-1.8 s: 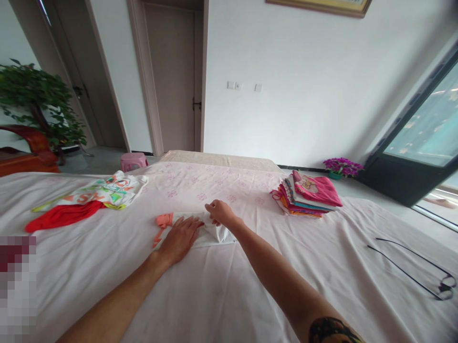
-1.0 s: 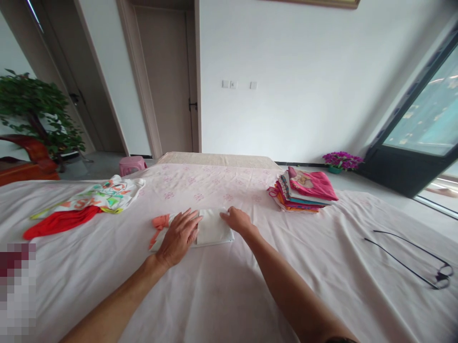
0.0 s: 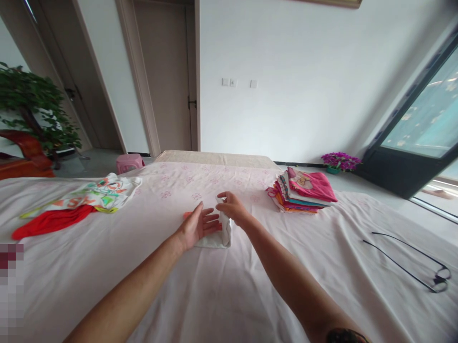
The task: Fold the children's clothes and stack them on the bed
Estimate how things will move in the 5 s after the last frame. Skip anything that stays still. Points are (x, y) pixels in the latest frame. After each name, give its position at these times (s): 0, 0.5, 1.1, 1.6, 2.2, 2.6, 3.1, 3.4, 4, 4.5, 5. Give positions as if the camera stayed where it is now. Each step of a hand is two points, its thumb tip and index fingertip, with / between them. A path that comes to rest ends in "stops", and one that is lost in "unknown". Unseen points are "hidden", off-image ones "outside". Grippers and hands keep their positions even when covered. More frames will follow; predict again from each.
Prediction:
white top with orange trim: (213, 234) (205, 227) stops
left hand: (204, 203)/(215, 210) (200, 221)/(203, 216) (203, 220)/(205, 211) (196, 210)/(194, 211) (190, 205)/(191, 209) (200, 215)/(201, 210) (198, 214)/(200, 211) (195, 207)/(195, 209) (198, 211)/(197, 213) (198, 207)/(198, 210) (200, 204)/(197, 211)
right hand: (216, 208)/(217, 197) (214, 216)/(214, 203) (202, 233)/(205, 214) (207, 234)/(211, 215) stops

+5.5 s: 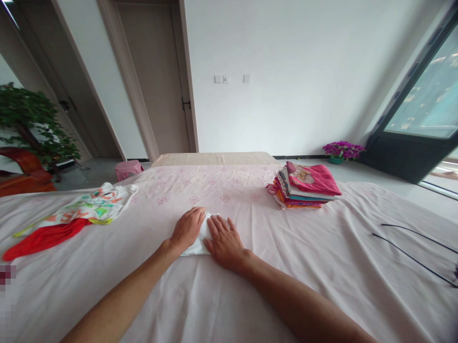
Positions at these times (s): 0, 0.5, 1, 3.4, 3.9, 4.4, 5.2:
white top with orange trim: (203, 234) (201, 234) (202, 235) (312, 175) stops
printed tank top with lime trim: (92, 206) (92, 206) (92, 206) (88, 204) (152, 220) (207, 230) (207, 236)
left hand: (204, 214)/(206, 211) (182, 225)/(181, 211) (191, 242)/(187, 224) (110, 216)/(110, 211) (174, 210)/(178, 204) (177, 229)/(176, 223) (167, 228)/(172, 224)
right hand: (206, 241)/(208, 221) (222, 226)/(222, 213) (197, 225)/(202, 222) (243, 224)/(238, 216) (243, 223)/(238, 217) (240, 236)/(232, 226) (238, 234)/(230, 238)

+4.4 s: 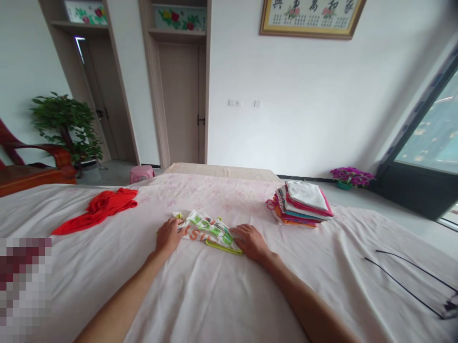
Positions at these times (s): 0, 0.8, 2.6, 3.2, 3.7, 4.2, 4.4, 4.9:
printed tank top with lime trim: (208, 232) (208, 237) (218, 175) (220, 215) (215, 226) stops
right hand: (236, 240)/(230, 231) (235, 236)/(227, 240) (266, 155)/(269, 157) (267, 232)/(263, 231) (259, 218)/(249, 212) (225, 207)/(228, 200) (245, 206)/(249, 200) (226, 226)/(231, 215)

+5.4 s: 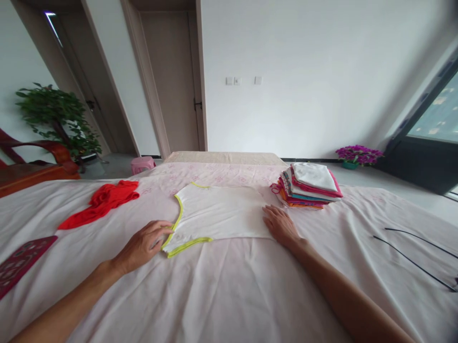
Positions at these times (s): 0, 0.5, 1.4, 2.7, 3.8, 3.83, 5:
printed tank top with lime trim: (218, 213) (220, 213) (224, 211) (217, 212) (216, 209) (215, 210) (215, 227)
left hand: (160, 238)/(174, 231) (176, 229)/(179, 230) (184, 221)/(190, 218) (180, 214)/(184, 213) (181, 225)/(197, 218) (182, 224)/(196, 218) (186, 206)/(185, 203)
right hand: (266, 216)/(264, 208) (268, 219)/(262, 215) (269, 220)/(262, 215) (267, 204)/(258, 202) (259, 218)/(250, 214) (259, 217)/(250, 215) (215, 218)/(214, 205)

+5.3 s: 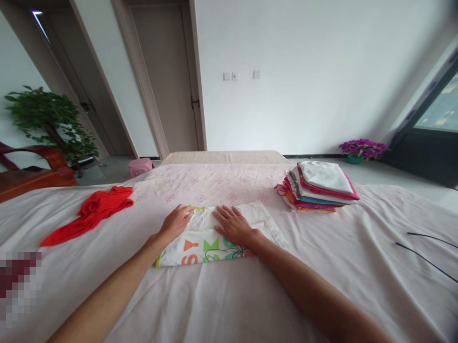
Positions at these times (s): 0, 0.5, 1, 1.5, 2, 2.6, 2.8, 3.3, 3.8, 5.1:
printed tank top with lime trim: (216, 237) (217, 237) (220, 243) (218, 245) (221, 240) (222, 242) (221, 243) (206, 245) (195, 246) (223, 241)
left hand: (190, 214)/(195, 210) (190, 212)/(188, 207) (180, 227)/(183, 226) (177, 224)/(188, 223) (199, 244)/(201, 227) (196, 244)/(198, 228) (195, 244)/(198, 229) (193, 244)/(195, 230) (183, 243)/(190, 230) (220, 261)/(224, 243)
right hand: (215, 228)/(213, 213) (249, 208)/(245, 202) (265, 217)/(259, 218) (266, 218)/(254, 213) (254, 235)/(253, 219) (266, 226)/(272, 222) (267, 225)/(270, 222) (234, 217)/(235, 215) (194, 225)/(197, 229) (245, 231)/(243, 223)

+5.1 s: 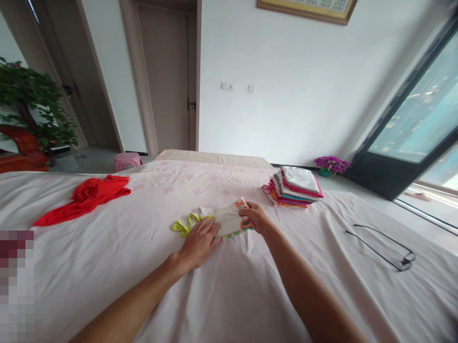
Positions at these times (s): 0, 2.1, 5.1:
printed tank top with lime trim: (222, 223) (201, 223) (302, 173)
left hand: (219, 238)/(221, 226) (200, 232)/(193, 213) unknown
right hand: (240, 215)/(238, 209) (201, 219)/(203, 215) (249, 214)/(245, 207)

